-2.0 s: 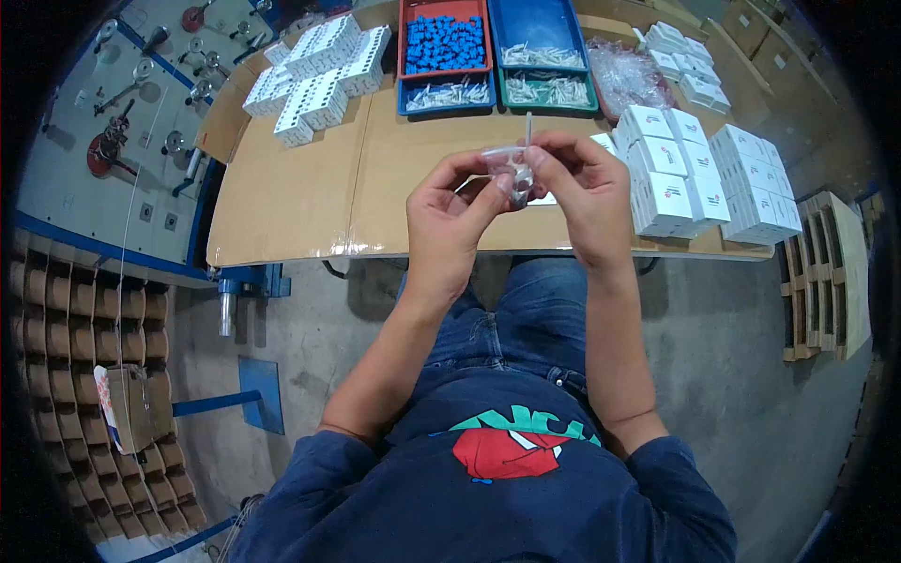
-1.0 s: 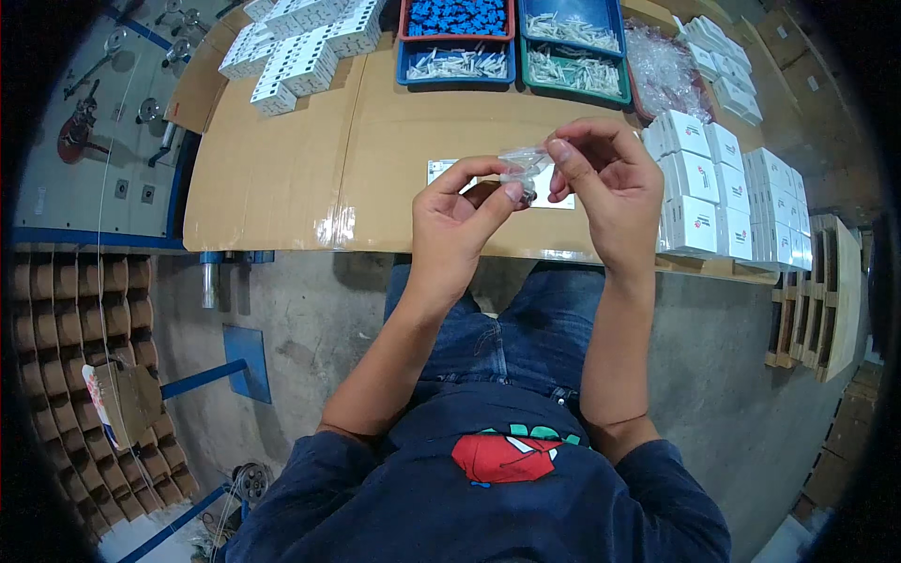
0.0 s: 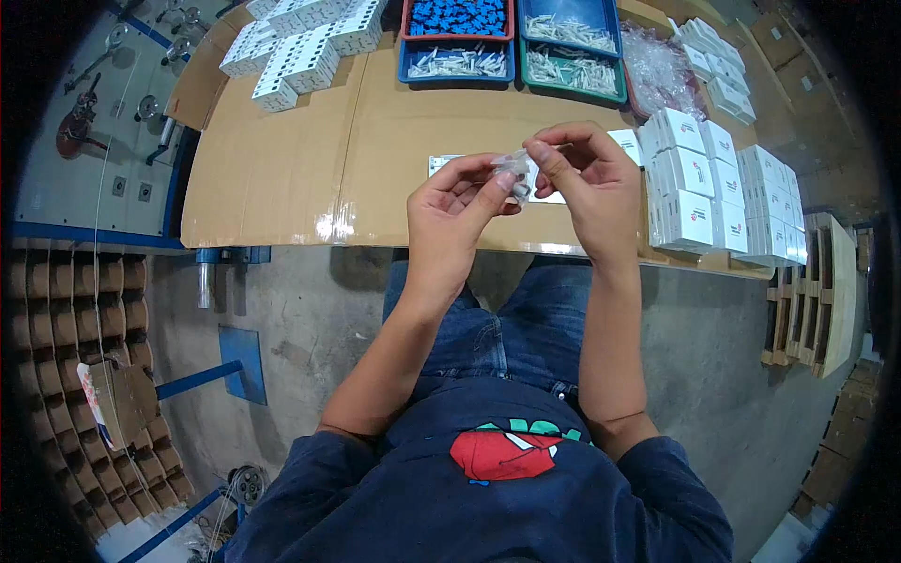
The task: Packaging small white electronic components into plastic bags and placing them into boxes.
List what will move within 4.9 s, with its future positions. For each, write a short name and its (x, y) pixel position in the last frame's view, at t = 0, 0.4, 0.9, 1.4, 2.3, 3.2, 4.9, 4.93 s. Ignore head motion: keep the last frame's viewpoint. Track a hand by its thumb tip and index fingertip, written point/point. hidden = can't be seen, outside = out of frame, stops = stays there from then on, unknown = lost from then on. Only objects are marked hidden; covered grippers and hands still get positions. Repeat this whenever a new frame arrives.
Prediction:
small clear plastic bag of white parts: (515, 173) (515, 178) (517, 168) (526, 161) (527, 160) (514, 162) (504, 225) (503, 230)
left hand: (504, 178)/(501, 161) (497, 175)/(501, 164) (483, 168)/(494, 156) (510, 185)/(504, 159) (508, 190)/(500, 165) (505, 183)/(503, 165) (475, 211)/(485, 194) (475, 214)/(483, 195)
right hand: (533, 148)/(537, 139) (533, 157)/(533, 145) (532, 164)/(531, 156) (543, 155)/(543, 143) (549, 152)/(542, 129) (534, 154)/(534, 147) (528, 215)/(530, 201) (530, 220)/(532, 205)

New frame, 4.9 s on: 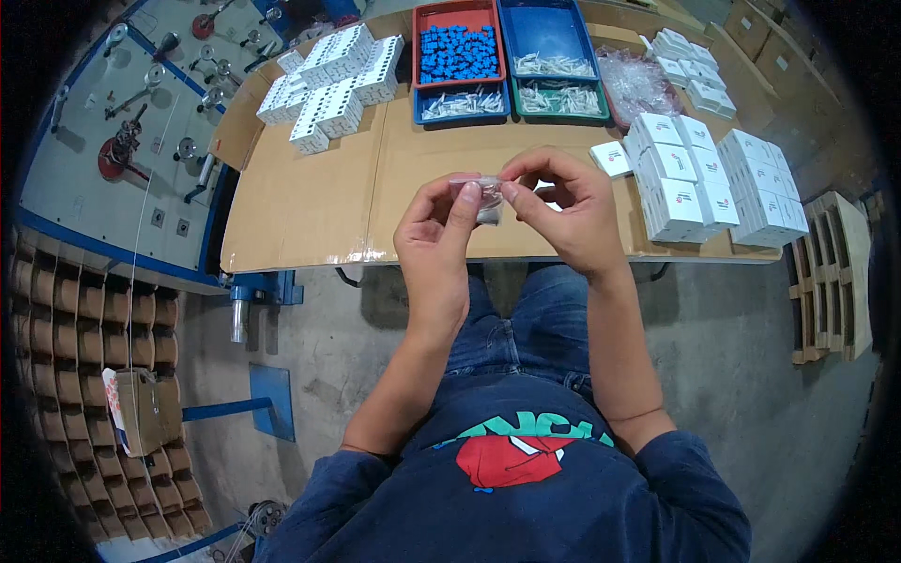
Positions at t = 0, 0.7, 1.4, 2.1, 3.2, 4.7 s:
small clear plastic bag of white parts: (487, 200) (520, 186) (527, 165) (512, 172) (499, 186) (499, 197)
left hand: (464, 188)/(470, 177) (492, 179)/(498, 167) (503, 159)/(503, 150) (494, 165)/(493, 155) (484, 181)/(482, 174) (492, 189)/(488, 182)
right hand: (505, 188)/(506, 179) (546, 183)/(551, 174) (547, 164)/(551, 157) (531, 170)/(537, 165) (514, 180)/(516, 173) (505, 186)/(506, 185)

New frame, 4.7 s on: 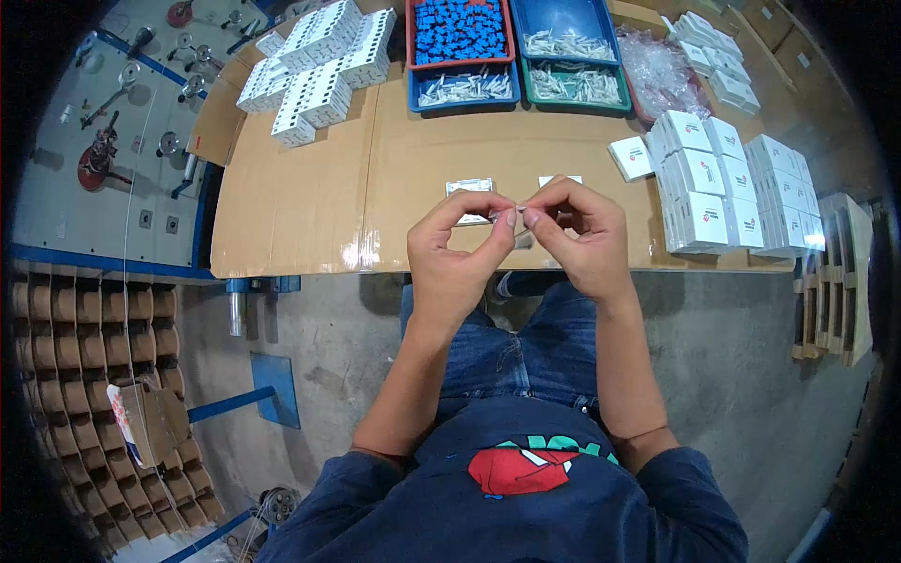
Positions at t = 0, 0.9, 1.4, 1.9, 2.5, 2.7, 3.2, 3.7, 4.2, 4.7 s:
small clear plastic bag of white parts: (520, 227) (516, 210) (525, 226) (507, 250) (500, 250) (492, 239) (470, 204) (469, 203) (474, 204) (477, 207)
left hand: (511, 217)/(506, 207) (486, 193)/(498, 185) (516, 229)/(518, 220) (497, 254)/(500, 246) (487, 250)/(497, 243) (484, 247)/(487, 229) (465, 211)/(468, 198) (460, 207)/(461, 197) (464, 205)/(462, 201) (466, 223)/(467, 211)
right hand: (527, 214)/(528, 211) (530, 192)/(533, 195) (541, 214)/(534, 207) (529, 241)/(518, 237) (517, 243)/(514, 246) (508, 235)/(504, 231) (492, 200)/(489, 195) (490, 204)/(484, 200) (490, 206)/(490, 202) (496, 224)/(498, 215)

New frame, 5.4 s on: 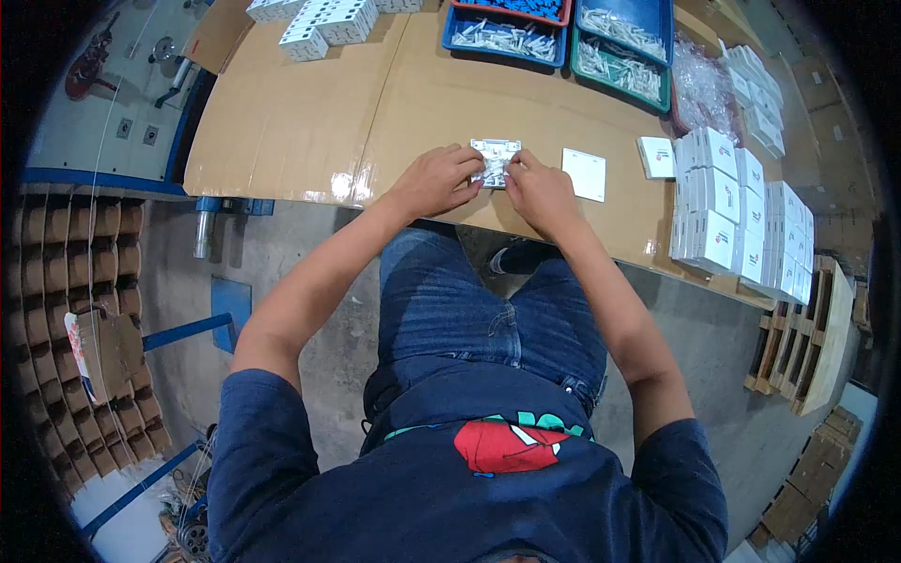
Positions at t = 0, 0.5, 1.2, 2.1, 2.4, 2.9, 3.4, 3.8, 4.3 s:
left hand: (480, 185)/(480, 172) (483, 190)/(481, 171) (491, 192)/(477, 133) (494, 194)/(472, 139) stops
right hand: (510, 182)/(513, 178) (512, 181)/(515, 178) (516, 177)/(520, 161) (547, 155)/(547, 149) (554, 68)/(554, 59) outside outside outside outside

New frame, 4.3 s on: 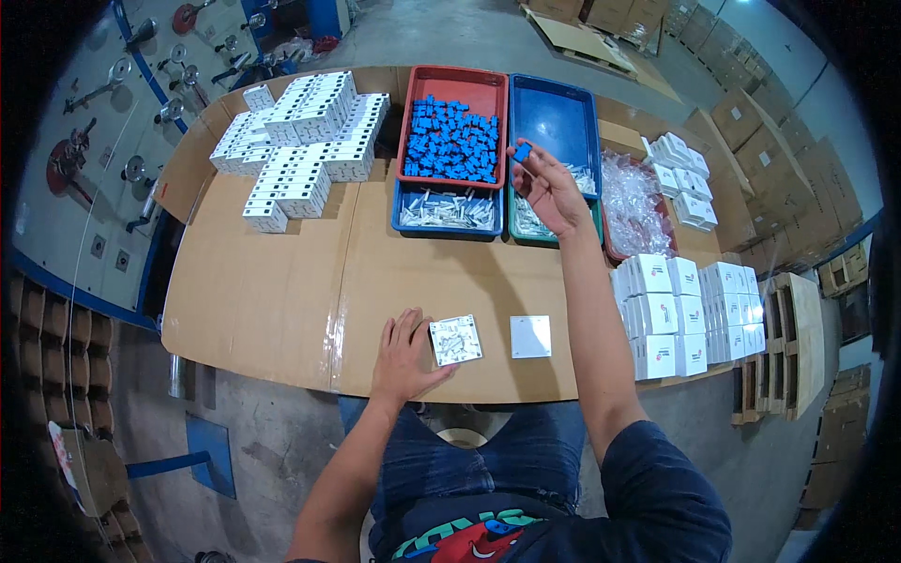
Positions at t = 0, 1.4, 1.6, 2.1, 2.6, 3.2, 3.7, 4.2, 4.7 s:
small blue connector: (522, 152) (453, 318) (445, 324) (439, 326) (438, 326) (439, 326) (438, 323) (438, 323) (435, 315)
right hand: (535, 156)/(520, 141) (457, 328)/(453, 306) (450, 333)/(445, 314) (448, 334)/(441, 317) (447, 336)/(440, 317) (445, 335)/(439, 315) (434, 353)/(441, 321) (515, 344)/(530, 319) (525, 345)/(551, 328)

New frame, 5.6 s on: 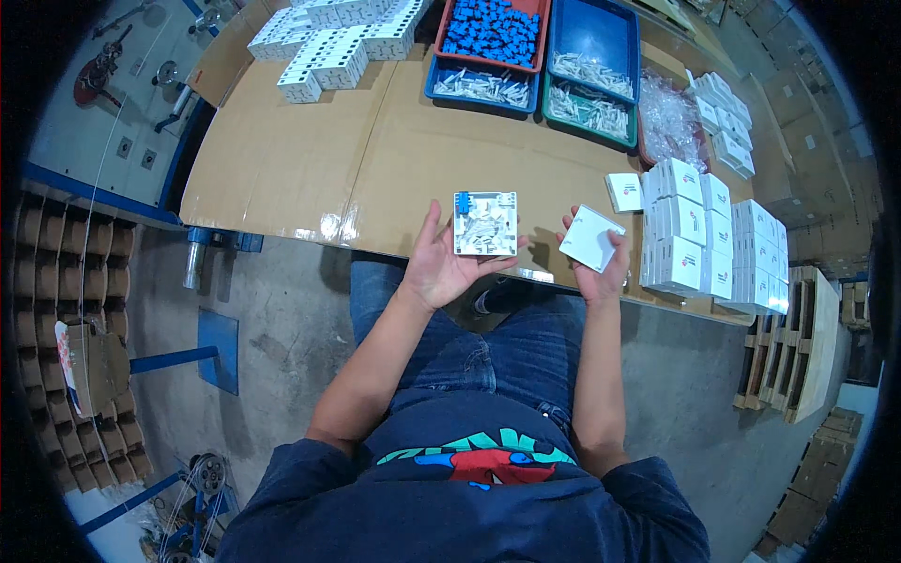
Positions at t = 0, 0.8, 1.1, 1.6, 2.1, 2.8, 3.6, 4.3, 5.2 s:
white square plastic box base: (484, 224) (483, 234) (497, 235) (484, 237) (483, 237) (483, 238) (495, 241) (465, 235) (507, 253)
white square lid with logo: (591, 238) (575, 234) (551, 232) (505, 238) (504, 239) (503, 240) (501, 239) (471, 241) (511, 258)
small blue connector: (463, 204) (465, 214) (481, 214) (488, 216) (488, 217) hidden hidden (434, 207) hidden
left hand: (438, 200)/(496, 199) (454, 215)/(492, 204) (463, 216)/(502, 208) (470, 217)/(512, 220) (472, 218)/(513, 222) (472, 220)/(513, 223) (497, 263)/(508, 227) (466, 264)/(474, 236) (493, 267)/(491, 220)
right hand: (616, 229)/(583, 208) (613, 220)/(572, 201) (541, 241)/(558, 195) (492, 273)/(498, 218) (490, 273)/(499, 218) (491, 274)/(498, 220) (494, 273)/(504, 214) (485, 278)/(487, 270) (512, 277)/(512, 245)

